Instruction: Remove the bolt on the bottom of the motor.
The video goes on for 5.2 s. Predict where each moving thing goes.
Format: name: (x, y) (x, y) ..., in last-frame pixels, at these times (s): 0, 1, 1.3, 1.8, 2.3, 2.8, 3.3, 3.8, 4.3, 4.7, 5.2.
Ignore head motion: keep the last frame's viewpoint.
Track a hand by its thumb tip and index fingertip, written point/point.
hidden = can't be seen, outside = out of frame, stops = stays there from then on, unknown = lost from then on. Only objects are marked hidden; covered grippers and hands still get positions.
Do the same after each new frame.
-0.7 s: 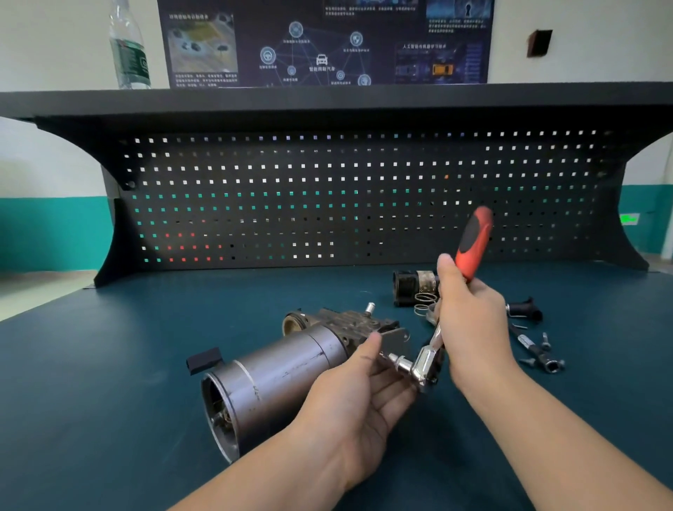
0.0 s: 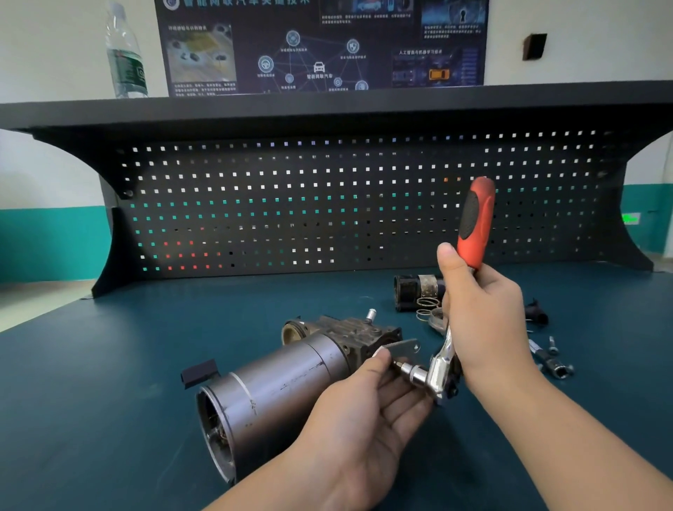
red-handled ratchet wrench: (463, 282) (460, 295) (433, 354) (487, 334) (533, 354) (543, 242) (530, 320) (533, 366) stops
silver cylindrical motor assembly: (289, 385) (289, 385) (289, 385) (289, 385) (289, 385) (289, 385) (289, 385) (289, 385) (289, 385) (321, 363) (317, 372)
square metal cover plate: (400, 353) (392, 349) (393, 353) (395, 358) (397, 357) (395, 358) (397, 355) (395, 355) (386, 351) (381, 367) (404, 354)
short metal bolt: (392, 361) (379, 369) (401, 348) (433, 317) (476, 337) (516, 356) stops
left hand: (397, 348)/(424, 359) (378, 344)/(406, 356) (378, 347)/(407, 344) (368, 345)/(393, 345) (377, 348)/(396, 349) (385, 358)/(397, 351) (389, 365)/(402, 359) (383, 370)/(397, 355) (379, 377)/(402, 379) (353, 373)/(333, 333) (321, 410)/(298, 318)
right hand: (444, 243)/(452, 294) (421, 252)/(451, 296) (367, 364)/(387, 361) (424, 320)/(432, 319) (503, 347)/(507, 353) (507, 234)/(524, 243) (508, 326)/(524, 323) (534, 348)/(509, 353) (392, 359)/(376, 342) (360, 376)/(365, 352) (367, 370)/(403, 333)

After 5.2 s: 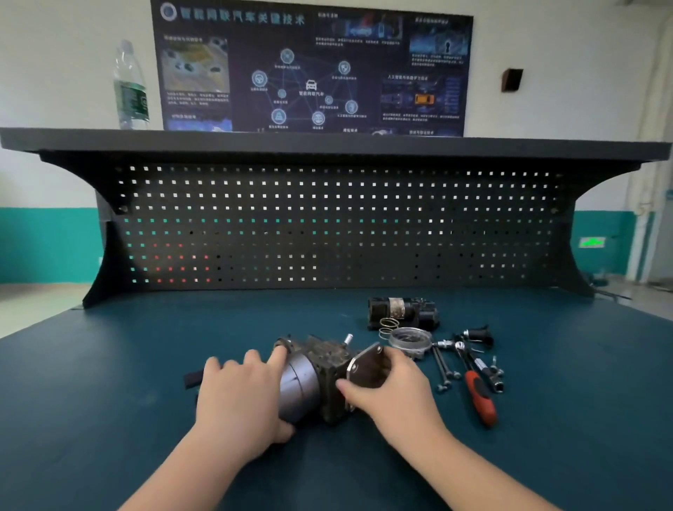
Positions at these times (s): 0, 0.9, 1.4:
silver cylindrical motor assembly: (294, 385) (287, 368) (275, 369)
square metal cover plate: (366, 371) (411, 341) hidden
left hand: (296, 416)/(280, 338) (279, 401)/(286, 335) (306, 394)/(295, 331)
right hand: (335, 383)/(366, 353) (388, 347)/(436, 336) (379, 356)/(421, 346)

